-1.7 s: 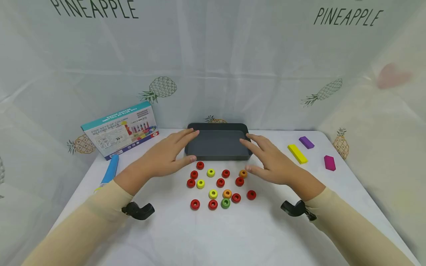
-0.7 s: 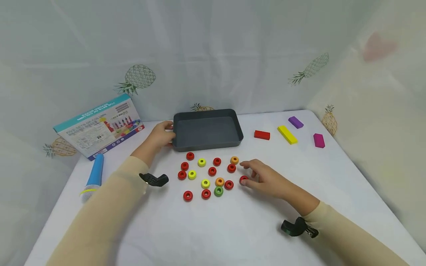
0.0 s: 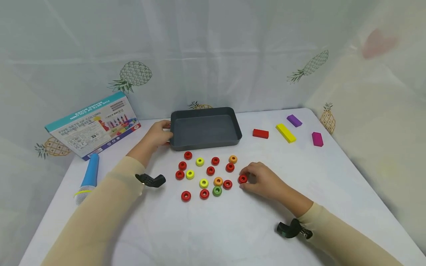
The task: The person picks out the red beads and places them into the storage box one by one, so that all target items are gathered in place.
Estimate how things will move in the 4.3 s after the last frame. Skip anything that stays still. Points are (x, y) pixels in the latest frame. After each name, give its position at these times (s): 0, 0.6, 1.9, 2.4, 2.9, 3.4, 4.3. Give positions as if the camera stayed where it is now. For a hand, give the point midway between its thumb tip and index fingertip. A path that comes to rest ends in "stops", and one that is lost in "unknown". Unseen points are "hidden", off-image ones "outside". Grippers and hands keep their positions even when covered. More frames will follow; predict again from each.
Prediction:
red bead: (243, 179) (243, 170) (227, 140) (219, 132) (217, 129) (214, 129) (214, 132)
right hand: (241, 184) (242, 175) (226, 145) (218, 135) (216, 132) (215, 133) (223, 133)

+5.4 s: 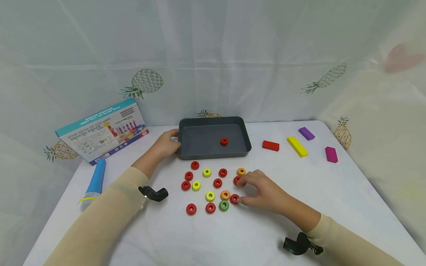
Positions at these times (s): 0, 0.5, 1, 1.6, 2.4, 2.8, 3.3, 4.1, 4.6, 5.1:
red bead: (235, 199) (235, 199) (235, 199) (237, 180) (233, 150) (227, 143) (223, 148) (225, 151) stops
right hand: (239, 197) (235, 206) (234, 205) (237, 186) (233, 154) (226, 146) (224, 147) (236, 147) (241, 164) (242, 184)

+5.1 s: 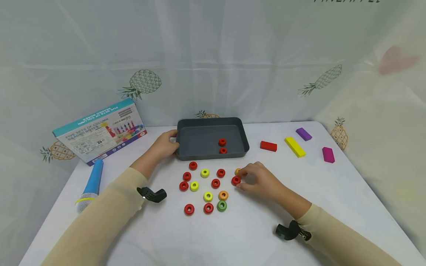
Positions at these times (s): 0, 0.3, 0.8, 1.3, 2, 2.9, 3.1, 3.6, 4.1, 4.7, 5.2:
red bead: (236, 181) (236, 180) (235, 182) (234, 162) (218, 143) (213, 149) stops
red bead: (220, 173) (220, 173) (220, 173) (220, 173) (220, 173) (220, 173) (220, 173) (220, 173) (220, 173) (220, 174) (219, 152)
right hand: (240, 184) (238, 185) (234, 186) (233, 166) (217, 145) (222, 149) (223, 157) (223, 175) (221, 177) (220, 177) (218, 155)

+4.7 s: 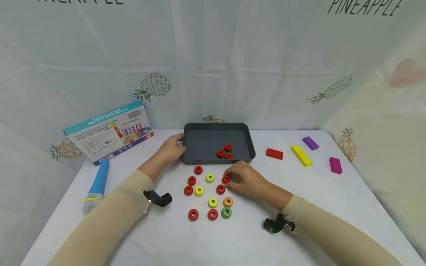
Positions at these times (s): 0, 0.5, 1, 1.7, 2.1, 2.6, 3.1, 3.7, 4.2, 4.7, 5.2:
red bead: (226, 180) (226, 157) (222, 144) stops
red bead: (220, 189) (220, 189) (220, 189) (220, 189) (220, 189) (220, 189) (221, 189) (220, 188) (219, 167) (217, 152) (208, 157)
right hand: (226, 183) (225, 160) (222, 145) (231, 149) (231, 164) (223, 190) (220, 192) (219, 192) (219, 170) (215, 153) (217, 151)

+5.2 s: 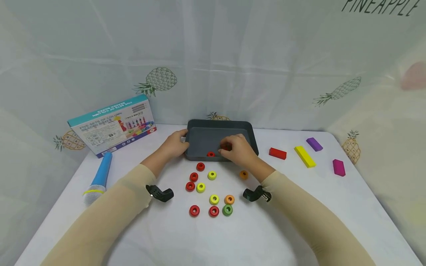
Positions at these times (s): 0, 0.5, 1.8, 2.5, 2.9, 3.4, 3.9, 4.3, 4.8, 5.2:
red bead: (214, 211) (214, 211) (214, 212) (220, 195) (224, 161) (218, 143) (213, 143) stops
right hand: (220, 149) (224, 160) (212, 218) (217, 199) (222, 165) (216, 144) (213, 143) (212, 151) (198, 208) (192, 217)

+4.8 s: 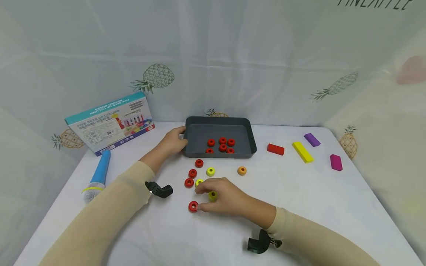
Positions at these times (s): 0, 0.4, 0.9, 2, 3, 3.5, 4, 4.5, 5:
red bead: (193, 206) (193, 206) (195, 206) (220, 129) (216, 125) stops
red bead: (189, 183) (189, 183) (189, 183) (189, 183) (189, 183) (189, 183) (188, 185) (189, 185) (217, 139)
right hand: (197, 204) (191, 213) (193, 211) (219, 129) (212, 142) (186, 185) (186, 188) (187, 187) (212, 144)

